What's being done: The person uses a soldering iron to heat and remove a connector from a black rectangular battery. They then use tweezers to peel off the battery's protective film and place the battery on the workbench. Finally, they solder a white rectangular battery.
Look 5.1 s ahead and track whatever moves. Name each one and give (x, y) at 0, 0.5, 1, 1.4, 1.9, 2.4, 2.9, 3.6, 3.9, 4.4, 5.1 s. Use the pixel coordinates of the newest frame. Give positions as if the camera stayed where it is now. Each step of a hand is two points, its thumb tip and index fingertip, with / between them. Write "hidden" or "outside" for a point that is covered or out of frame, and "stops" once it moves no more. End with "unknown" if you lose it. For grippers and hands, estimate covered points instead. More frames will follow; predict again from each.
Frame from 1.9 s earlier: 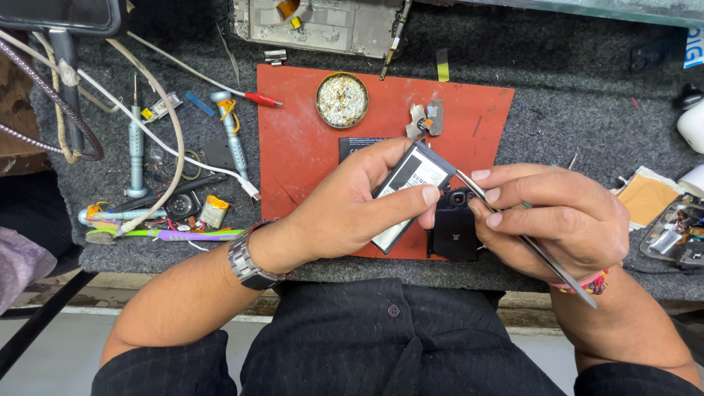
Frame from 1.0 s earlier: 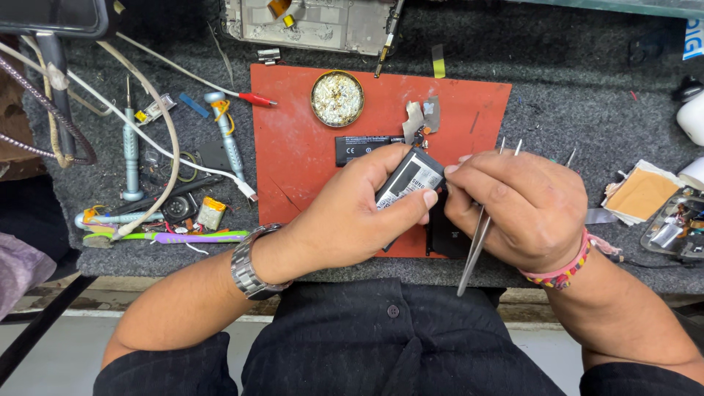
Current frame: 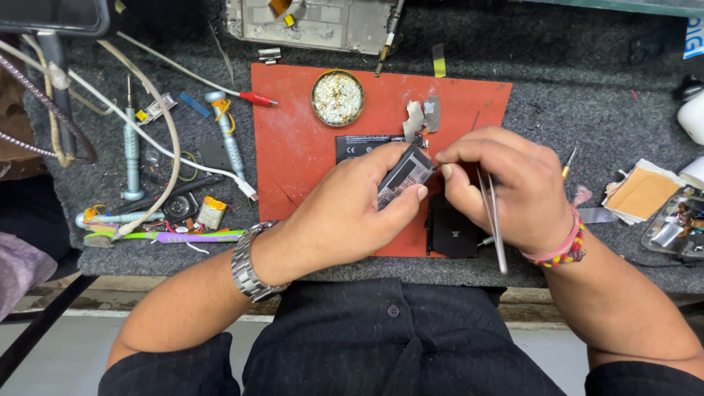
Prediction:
black phone battery with white label: (398, 185) (396, 192) (397, 190) (396, 187) (402, 186) (400, 187) (412, 190) (409, 183) (425, 178) (415, 179) (420, 207)
metal tweezers: (492, 209) (447, 215) (477, 199) (468, 207) (500, 183) (467, 195) (515, 172) (516, 191) (547, 170) (538, 196) (542, 201)
left hand: (420, 192)/(422, 170) (409, 197)/(412, 154) (412, 197)/(417, 165) (413, 192)/(417, 151) (419, 196)/(428, 155) (417, 196)/(418, 139) (435, 206)/(433, 145) (437, 201)/(423, 140) (430, 201)/(429, 134) (433, 196)/(447, 154) (430, 227)/(464, 207)
right hand: (449, 166)/(447, 156) (425, 184)/(433, 176) (433, 169)/(438, 163) (426, 171)/(431, 161) (443, 160)/(433, 156) (426, 166)/(437, 162) (456, 156)/(446, 163) (456, 170)/(451, 168) (476, 159)/(457, 166) (479, 167)/(465, 170) (482, 189)/(481, 176)

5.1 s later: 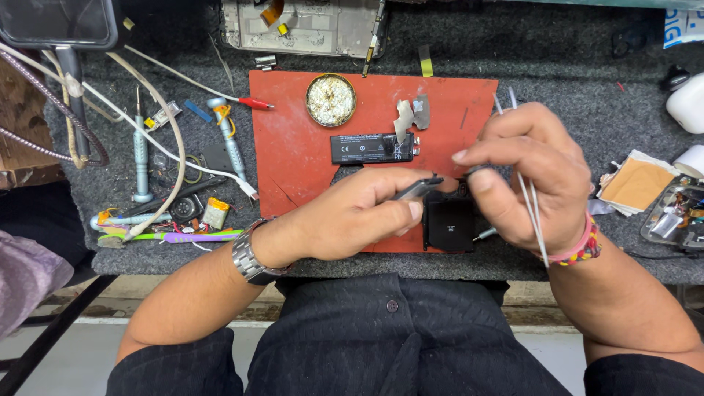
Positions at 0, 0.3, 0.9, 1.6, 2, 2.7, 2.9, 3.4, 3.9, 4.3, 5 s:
black phone battery with white label: (409, 192) (409, 208) (412, 209) (402, 233) (412, 206) (410, 197) (414, 200) (415, 201) (401, 186) (409, 188) (408, 212)
metal tweezers: (524, 179) (501, 187) (501, 196) (511, 219) (528, 210) (517, 196) (526, 194) (530, 195) (523, 180) (507, 190) (490, 202)
crumpled piece of black film: hidden hidden hidden hidden hidden (453, 184) (460, 191) (463, 192) (450, 155) (444, 158) (444, 185)
left hand: (418, 211)/(453, 191) (420, 225)/(439, 228) (420, 221)/(405, 249) (411, 218)/(412, 270) (414, 214)/(454, 190) (414, 210)/(452, 158) (414, 210)/(455, 166) (418, 208)/(458, 170) (425, 220)/(440, 136) (433, 210)/(442, 137) (433, 247)/(439, 176)
right hand: (466, 171)/(464, 157) (448, 193)/(440, 176) (439, 204)/(451, 191) (452, 230)/(471, 219) (488, 199)/(492, 192) (464, 186)/(467, 179) (475, 192)/(476, 191) (474, 194)/(477, 194) (472, 175)/(469, 159) (447, 170)/(463, 155) (450, 193)/(454, 181)

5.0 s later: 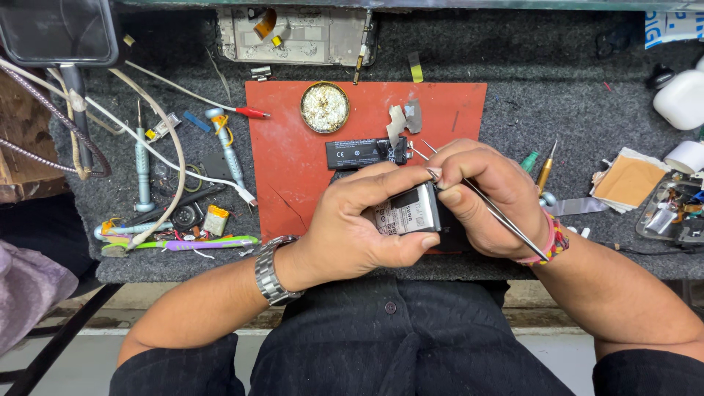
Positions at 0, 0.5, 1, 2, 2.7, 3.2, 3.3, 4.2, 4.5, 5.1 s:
black phone battery with white label: (403, 212) (407, 208) (399, 217) (395, 225) (406, 234) (406, 240) (405, 219) (404, 210) stops
metal tweezers: (482, 200) (485, 200) (494, 201) (542, 214) (550, 244) (549, 207) (555, 191) (560, 174) (570, 173) (492, 162)
crumpled piece of black film: (437, 185) (436, 194) (439, 195) (442, 222) (455, 231) (454, 237) (454, 233) (452, 194) (451, 192) (438, 190)
left hand: (429, 245)/(431, 176) (407, 226)/(440, 184) (409, 244)/(438, 179) (404, 253)/(431, 200) (420, 269)/(446, 209) (415, 267)/(443, 222) (406, 241)/(434, 200) (430, 248)/(442, 183) (432, 241)/(436, 172) (427, 220)/(409, 190)
right hand: (443, 193)/(447, 181) (447, 198)/(451, 188) (452, 196)/(456, 183) (488, 222)/(514, 202) (478, 239)/(520, 241) (506, 237)/(526, 219) (528, 250)/(538, 237) (514, 163)/(481, 181) (542, 160)/(492, 178) (449, 182)/(433, 159)

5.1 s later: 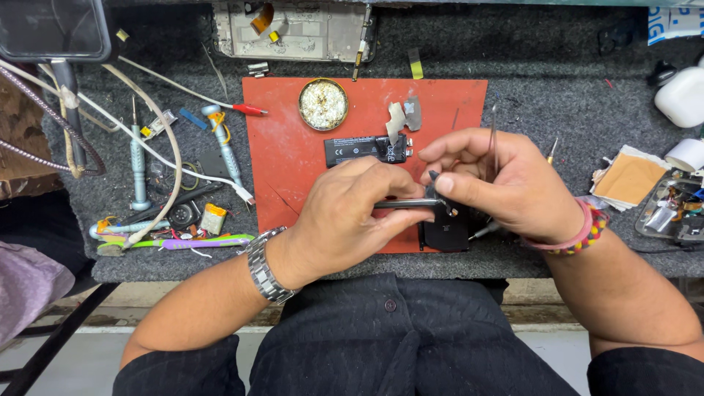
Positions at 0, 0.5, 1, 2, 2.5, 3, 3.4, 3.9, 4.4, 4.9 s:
black phone battery with white label: (404, 205) (401, 204) (399, 206) (394, 188) (389, 182) (385, 185) (390, 184) (394, 193) (397, 211) (396, 192)
metal tweezers: (493, 160) (512, 152) (510, 161) (497, 138) (492, 176) (464, 208) (484, 176) (516, 191) (497, 205) (489, 163)
crumpled piece of black film: (438, 187) (452, 198) (445, 189) (448, 177) (438, 176) (430, 173) (441, 163) (447, 164) (441, 171) (438, 140)
left hand: (426, 218)/(409, 187) (426, 223)/(418, 196) (428, 220)/(435, 189) (418, 192)/(422, 170) (412, 187)/(416, 165) (407, 181)/(410, 162) (415, 192)/(414, 168) (416, 193)/(421, 171) (412, 195)/(427, 178) (413, 189)/(420, 164)
right hand: (448, 179)/(432, 156) (463, 189)/(455, 155) (458, 187)/(465, 158) (460, 169)/(462, 135) (448, 183)/(453, 164) (438, 182)/(443, 178) (452, 166)/(458, 155) (462, 166)/(477, 164) (451, 175)/(459, 174) (447, 184)/(449, 172)

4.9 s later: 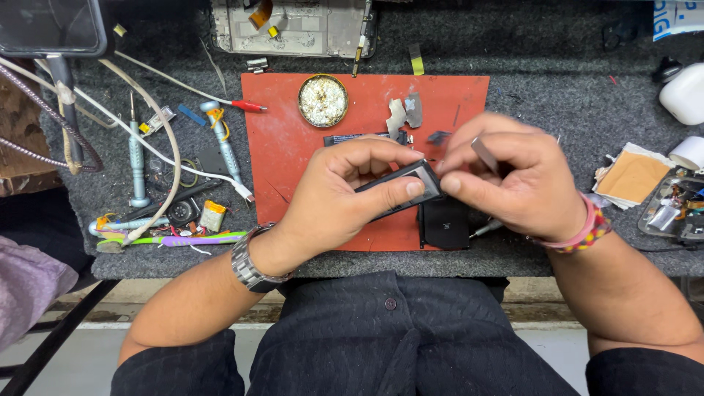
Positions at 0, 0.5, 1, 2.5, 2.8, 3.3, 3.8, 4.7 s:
black phone battery with white label: (396, 190) (391, 183) (395, 184) (396, 187) (389, 178) (394, 185) stops
metal tweezers: (489, 161) (463, 177) (471, 182) (455, 199) (484, 158) (469, 159) (480, 159) (499, 163)
crumpled piece of black film: (438, 137) (272, 100) stops
right hand: (447, 182)/(449, 170) (440, 181)/(436, 163) (441, 184)/(439, 168) (430, 178)/(442, 126) (432, 175)/(441, 133) (436, 170)/(426, 168) (445, 171)/(432, 173) (444, 170)/(452, 150)

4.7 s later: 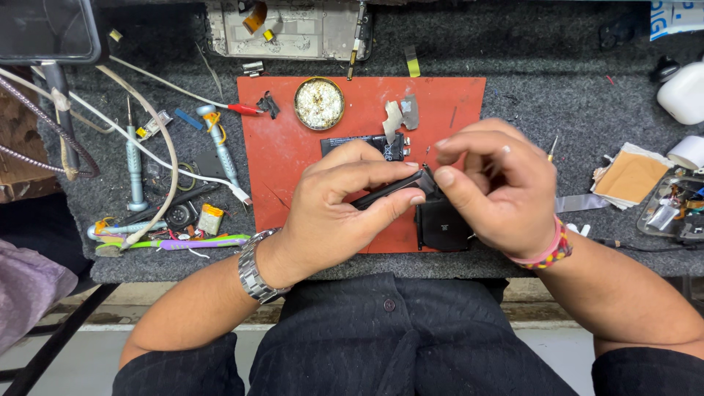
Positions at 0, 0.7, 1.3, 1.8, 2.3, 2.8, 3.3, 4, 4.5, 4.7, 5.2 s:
black phone battery with white label: (392, 191) (392, 199) (390, 201) (391, 204) (365, 172) (388, 190) (384, 190) (391, 194) (387, 195) (388, 194) (392, 207)
metal tweezers: (495, 165) (456, 214) (453, 229) (465, 251) (495, 320) (509, 165) (497, 160) (504, 169) (502, 162) (496, 184) (470, 189)
left hand: (416, 200)/(414, 167) (417, 203)/(416, 177) (414, 210)/(414, 184) (404, 196)/(408, 176) (371, 155)/(376, 137) (394, 185)/(396, 156) (410, 199)/(408, 171) (406, 197)/(410, 171) (413, 208)/(413, 180) (414, 204)/(413, 178) (418, 217)/(421, 193)
right hand: (440, 173)/(448, 153) (431, 180)/(444, 177) (434, 187)/(446, 190) (437, 206)/(453, 206) (449, 269)/(480, 268) (463, 172)/(449, 173) (442, 190)/(439, 180) (441, 205)/(442, 182) (441, 185)/(450, 163) (436, 180)/(450, 166) (439, 202)/(447, 190)

